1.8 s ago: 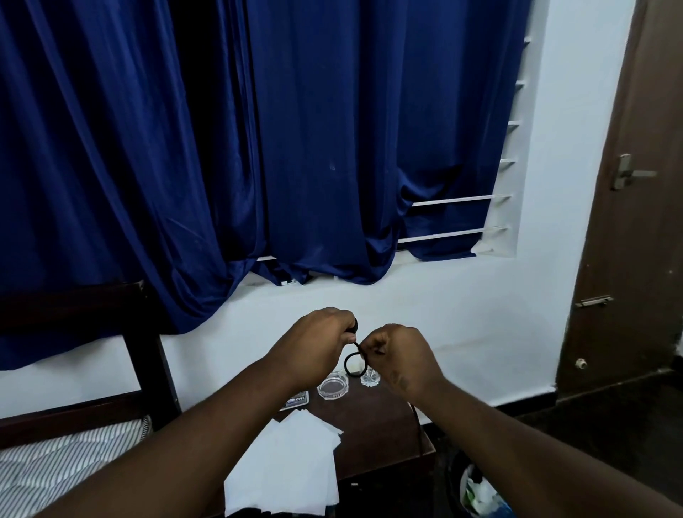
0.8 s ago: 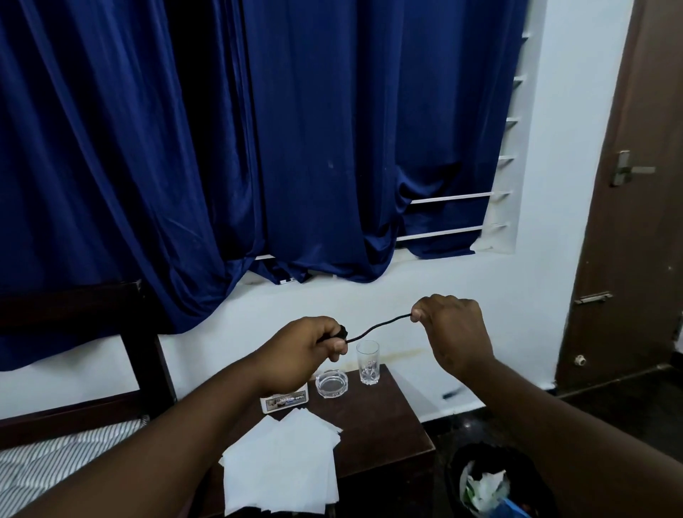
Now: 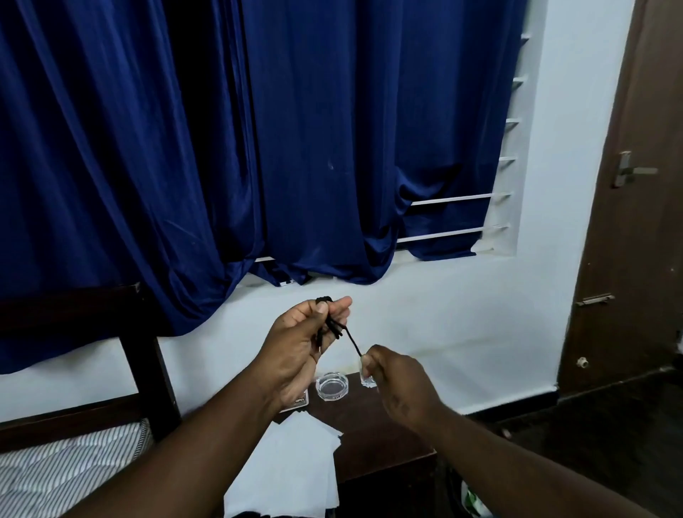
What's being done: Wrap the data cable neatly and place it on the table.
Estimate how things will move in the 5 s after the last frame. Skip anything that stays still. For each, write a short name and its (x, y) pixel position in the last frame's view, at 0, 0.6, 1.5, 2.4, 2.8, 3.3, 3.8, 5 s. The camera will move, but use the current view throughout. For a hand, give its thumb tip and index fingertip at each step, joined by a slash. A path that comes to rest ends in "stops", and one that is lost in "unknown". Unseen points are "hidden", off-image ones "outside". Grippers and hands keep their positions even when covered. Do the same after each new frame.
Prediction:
black data cable: (332, 323) (330, 335) (334, 337) (327, 328) (333, 334) (341, 349) (337, 343) (343, 344)
left hand: (326, 306)/(340, 309) (330, 339)/(331, 352) (323, 314)/(329, 343) (297, 316)/(316, 328) (315, 331)/(340, 345) (337, 337)/(340, 329) (323, 329)/(332, 327) (329, 329)/(335, 337)
right hand: (369, 361)/(369, 375) (339, 350)/(343, 363) (349, 344)/(339, 349) (337, 342)/(320, 343) (348, 343)/(330, 345) (356, 332)/(350, 342) (347, 333)/(332, 334) (364, 326)/(358, 332)

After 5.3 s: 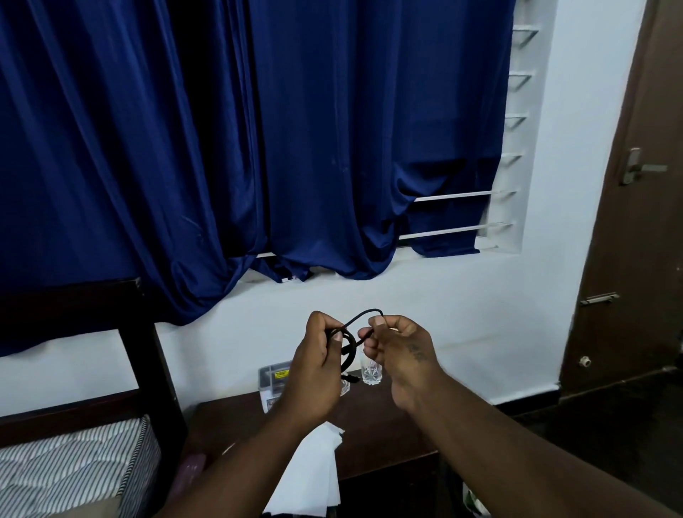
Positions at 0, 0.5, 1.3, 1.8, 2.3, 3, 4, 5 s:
black data cable: (349, 342) (351, 348) (336, 351) (346, 360) (346, 357) (346, 348) (348, 351) (340, 342)
left hand: (334, 329)/(342, 335) (338, 332)/(348, 338) (326, 338)/(325, 325) (331, 335)/(332, 317) (330, 330)/(318, 300) (334, 340)/(345, 320) (336, 349)/(350, 345) (320, 336)/(333, 328)
right hand: (376, 321)/(369, 325) (356, 343)/(349, 340) (351, 385)/(346, 362) (381, 362)/(371, 358) (341, 376)/(334, 373) (353, 353)/(359, 350) (342, 358)/(341, 343) (360, 356)/(368, 351)

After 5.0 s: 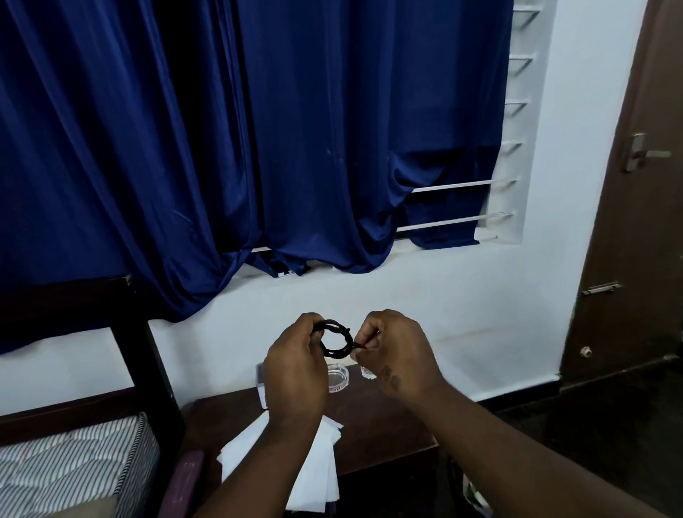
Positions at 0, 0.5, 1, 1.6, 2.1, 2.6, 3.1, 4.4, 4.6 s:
black data cable: (334, 339) (331, 344) (336, 358) (289, 396) (234, 405) (218, 407) (215, 415) (214, 405) (210, 413)
left hand: (313, 333)/(327, 325) (317, 345)/(321, 342) (340, 346)/(348, 350) (281, 371)/(284, 386) (227, 411)/(230, 412) (210, 418)/(216, 412) (203, 413)/(196, 410) (210, 400)/(211, 395) (234, 392)/(242, 387)
right hand: (355, 353)/(362, 348) (342, 350)/(357, 352) (347, 356)/(356, 335) (288, 397)/(299, 383) (224, 413)/(242, 407) (208, 409)/(217, 411) (217, 408)/(222, 411) (230, 397)/(229, 401) (247, 388)/(248, 391)

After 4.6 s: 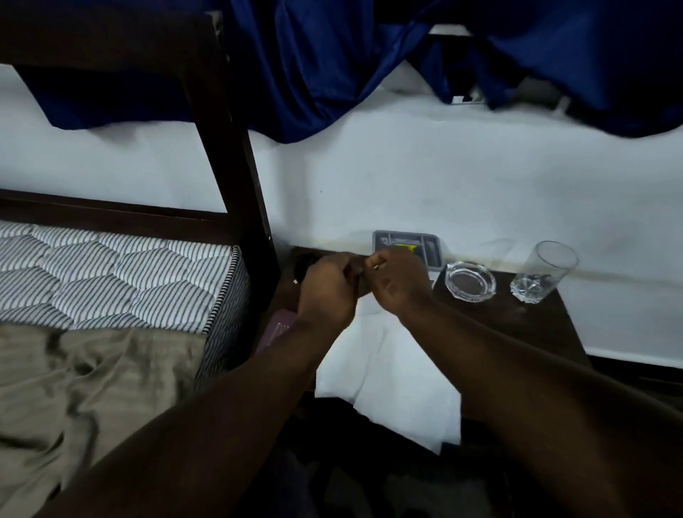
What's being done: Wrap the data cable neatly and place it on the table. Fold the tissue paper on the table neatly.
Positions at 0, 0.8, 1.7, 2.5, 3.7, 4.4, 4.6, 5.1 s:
stack of white tissue papers: (384, 363) (384, 363) (402, 363) (383, 364) (366, 353) (366, 343) (375, 352) (384, 306)
left hand: (352, 270)/(363, 266) (397, 369)/(371, 331) (410, 372)/(386, 343) (372, 360)/(367, 354) (361, 354)/(345, 340) (355, 345)/(351, 327) (369, 343)/(366, 325) (396, 318)/(380, 287)
right hand: (368, 267)/(367, 271) (431, 373)/(441, 361) (433, 377)/(467, 352) (406, 365)/(412, 354) (383, 347)/(398, 337) (397, 328)/(398, 325) (403, 336)/(399, 327) (447, 311)/(412, 301)

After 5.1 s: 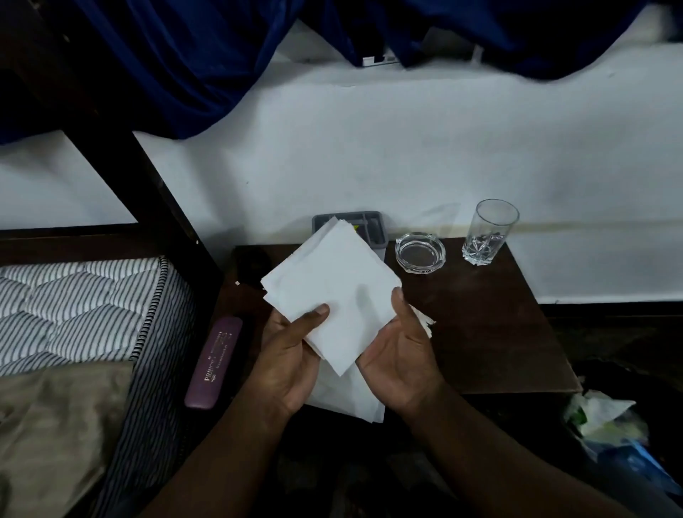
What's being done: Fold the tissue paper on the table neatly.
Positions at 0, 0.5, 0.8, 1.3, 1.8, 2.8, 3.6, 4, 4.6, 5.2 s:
stack of white tissue papers: (334, 294) (337, 317) (343, 319) (325, 289) (287, 297) (277, 297) (257, 294) (266, 295) (275, 302) (305, 311)
white tissue sheet: hidden hidden hidden hidden (363, 341) (359, 341) (344, 345) (353, 337) (370, 313) (360, 278)
left hand: (329, 308)/(314, 276) (319, 302)/(310, 262) (324, 310)/(318, 293) (312, 319)/(304, 295) (280, 325)/(273, 307) (272, 323)/(261, 303) (256, 320)/(248, 303) (260, 322)/(252, 306) (266, 320)/(263, 309) (326, 330)/(335, 314)
right hand: (385, 291)/(352, 285) (348, 304)/(332, 294) (341, 311)/(344, 302) (335, 307)/(335, 293) (404, 305)/(409, 304) (393, 316)/(400, 311) (368, 322)/(374, 297) (323, 358)/(340, 332) (381, 293)/(385, 302) (329, 311)/(321, 294)

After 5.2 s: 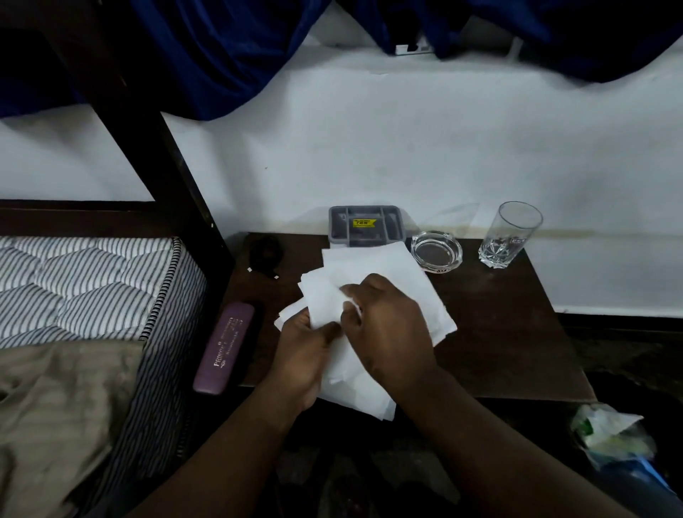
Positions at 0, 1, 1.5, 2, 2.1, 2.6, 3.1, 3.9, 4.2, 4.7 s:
stack of white tissue papers: (320, 302) (329, 300) (280, 286) (273, 285) (273, 285) (273, 286) (257, 281) (254, 279) (249, 278) (276, 285)
white tissue sheet: (379, 272) (350, 281) (282, 280) (275, 279) (275, 280) (275, 280) (259, 276) (256, 274) (251, 273) (278, 279)
white tissue sheet: hidden hidden (350, 336) (350, 336) (350, 336) (350, 336) (350, 336) (319, 337) (319, 339) (355, 299)
left hand: (340, 323)/(351, 308) (330, 308)/(344, 302) (255, 287)/(260, 281) (247, 287)/(252, 278) (248, 287)/(253, 278) (249, 287)/(255, 279) (233, 288)/(237, 277) (230, 287)/(235, 277) (227, 287)/(230, 278) (257, 285)/(262, 275)
right hand: (347, 303)/(339, 285) (356, 297)/(342, 289) (353, 357)/(361, 328) (337, 392)/(340, 340) (342, 388)/(340, 342) (349, 366)/(353, 364) (310, 343)/(314, 349) (305, 344)/(306, 343) (310, 323)/(313, 331) (382, 276)/(384, 274)

